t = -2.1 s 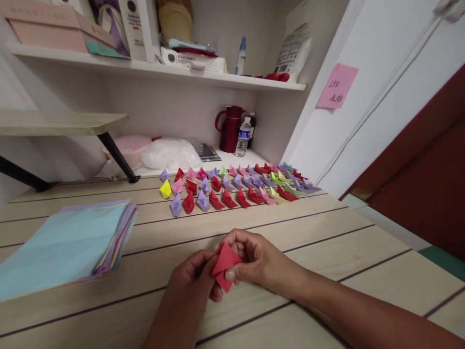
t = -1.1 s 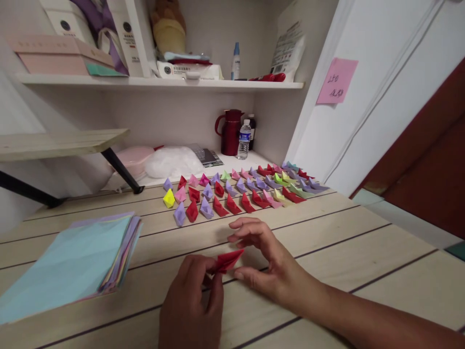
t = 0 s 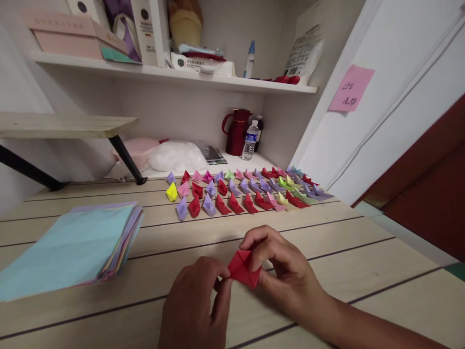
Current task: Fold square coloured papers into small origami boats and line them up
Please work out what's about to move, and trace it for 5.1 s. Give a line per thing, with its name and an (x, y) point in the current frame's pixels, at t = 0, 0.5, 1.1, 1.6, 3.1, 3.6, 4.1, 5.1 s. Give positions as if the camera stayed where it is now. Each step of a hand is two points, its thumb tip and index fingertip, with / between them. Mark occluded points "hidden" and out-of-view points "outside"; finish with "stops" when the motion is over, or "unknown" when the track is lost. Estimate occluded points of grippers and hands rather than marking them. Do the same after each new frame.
red origami paper: (244, 269) (239, 259) (232, 264) (231, 264) (230, 264) (236, 270) stops
left hand: (225, 278)/(229, 283) (229, 271)/(229, 274) (223, 259)/(223, 266) (229, 271)/(226, 267) (225, 259)/(226, 256) (230, 259)/(230, 257) (219, 253)/(234, 264) (234, 276)/(229, 266)
right hand: (246, 268)/(251, 275) (242, 254)/(239, 254) (241, 249)/(231, 256) (239, 261)/(237, 260) (237, 261)/(235, 257) (239, 258)/(236, 255) (240, 255)/(238, 257) (246, 252)/(232, 243)

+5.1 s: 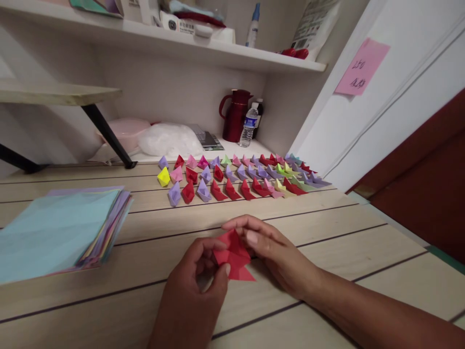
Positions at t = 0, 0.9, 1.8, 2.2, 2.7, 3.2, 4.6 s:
red origami paper: (233, 257) (266, 272) outside outside outside outside outside
left hand: (229, 261)/(223, 251) (216, 249)/(219, 236) outside/(239, 334) outside outside outside outside
right hand: (242, 237)/(227, 228) (259, 219)/(236, 225) (316, 312)/(285, 277) outside/(301, 345) outside outside outside

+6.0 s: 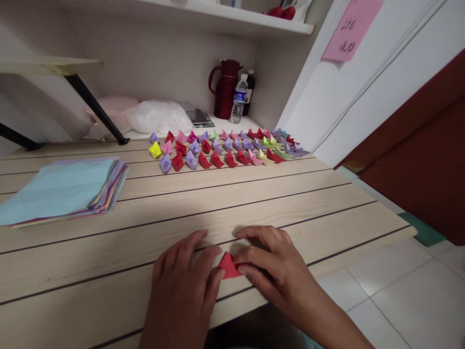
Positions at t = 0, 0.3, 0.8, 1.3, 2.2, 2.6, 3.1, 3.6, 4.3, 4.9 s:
red origami paper: (229, 267) (231, 269) (241, 324) (231, 227) (191, 177) (193, 179) (199, 188) (203, 195) (198, 189) (199, 197)
left hand: (212, 267)/(219, 257) (216, 280)/(225, 260) (221, 328)/(234, 304) (217, 247)/(218, 246) (192, 179)/(192, 186) (194, 179)/(196, 190) (200, 184)/(198, 205) (202, 190)/(204, 202) (199, 184)/(201, 197) (200, 188)/(206, 206)
right hand: (245, 263)/(237, 263) (248, 264)/(236, 265) (248, 328)/(229, 300) (226, 234)/(235, 238) (186, 181)/(196, 188) (209, 156)/(193, 175) (198, 182)/(187, 177) (204, 193)/(186, 184) (195, 180)/(186, 178) (200, 190)/(184, 183)

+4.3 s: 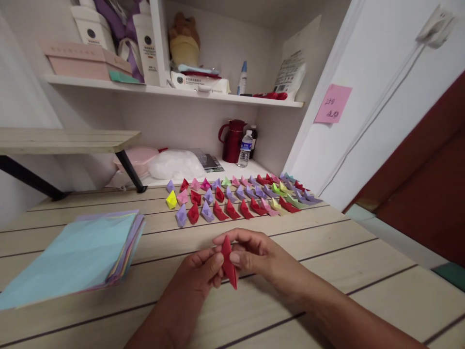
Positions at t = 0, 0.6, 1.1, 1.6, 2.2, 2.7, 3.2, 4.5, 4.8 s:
red origami paper: (229, 262) (233, 276) (235, 271) (228, 258) (233, 251) (223, 265) (217, 264) (228, 249) (224, 251)
left hand: (228, 253)/(230, 269) (232, 262)/(238, 284) (232, 259)/(241, 269) (224, 252)/(231, 260) (227, 258)/(232, 251) (220, 257)/(226, 263) (216, 255)/(224, 266) (231, 256)/(230, 273) (225, 256)/(225, 283)
right hand: (229, 256)/(216, 248) (238, 272)/(217, 257) (236, 267)/(217, 253) (226, 258)/(218, 241) (238, 249)/(230, 251) (228, 258)/(212, 257) (221, 274)/(203, 248) (232, 239)/(235, 254) (230, 242)/(233, 258)

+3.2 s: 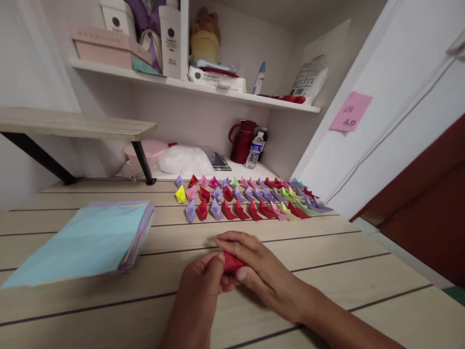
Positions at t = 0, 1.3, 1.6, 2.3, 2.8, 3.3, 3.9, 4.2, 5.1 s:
red origami paper: (231, 262) (242, 248) (238, 249) (237, 254) (241, 260) (232, 255) (248, 238) (246, 241) (239, 255)
left hand: (230, 253)/(236, 265) (245, 255)/(243, 272) (238, 255)/(238, 282) (239, 261)/(238, 289) (239, 265)/(237, 297) (235, 261)/(230, 288) (239, 250)/(244, 256) (238, 252)/(242, 259) (238, 245)/(225, 280)
right hand: (238, 272)/(217, 244) (248, 237)/(250, 254) (247, 241)/(248, 257) (241, 255)/(247, 264) (241, 243)/(249, 263) (236, 251)/(242, 261) (249, 230)/(251, 241) (247, 233)/(252, 244) (240, 256)/(234, 256)

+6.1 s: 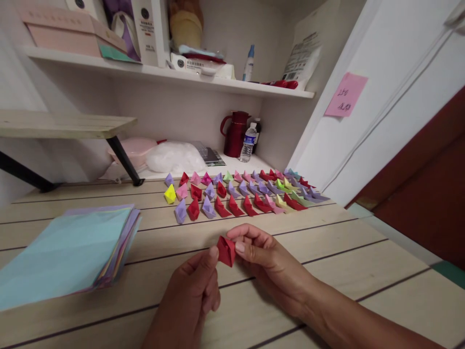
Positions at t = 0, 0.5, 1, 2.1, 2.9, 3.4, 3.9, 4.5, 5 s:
left hand: (224, 251)/(213, 283) (225, 253)/(222, 254) (227, 249)/(227, 249) (223, 253)/(217, 244) (221, 254)/(216, 243) (222, 252)/(218, 245) (224, 252)/(220, 246) (234, 257)/(225, 249) (230, 254)/(214, 234)
right hand: (237, 247)/(232, 237) (238, 247)/(234, 239) (240, 243)/(236, 232) (227, 259)/(224, 233) (223, 272)/(217, 238) (224, 267)/(220, 232) (228, 268)/(219, 240) (241, 259)/(222, 240) (241, 256)/(230, 242)

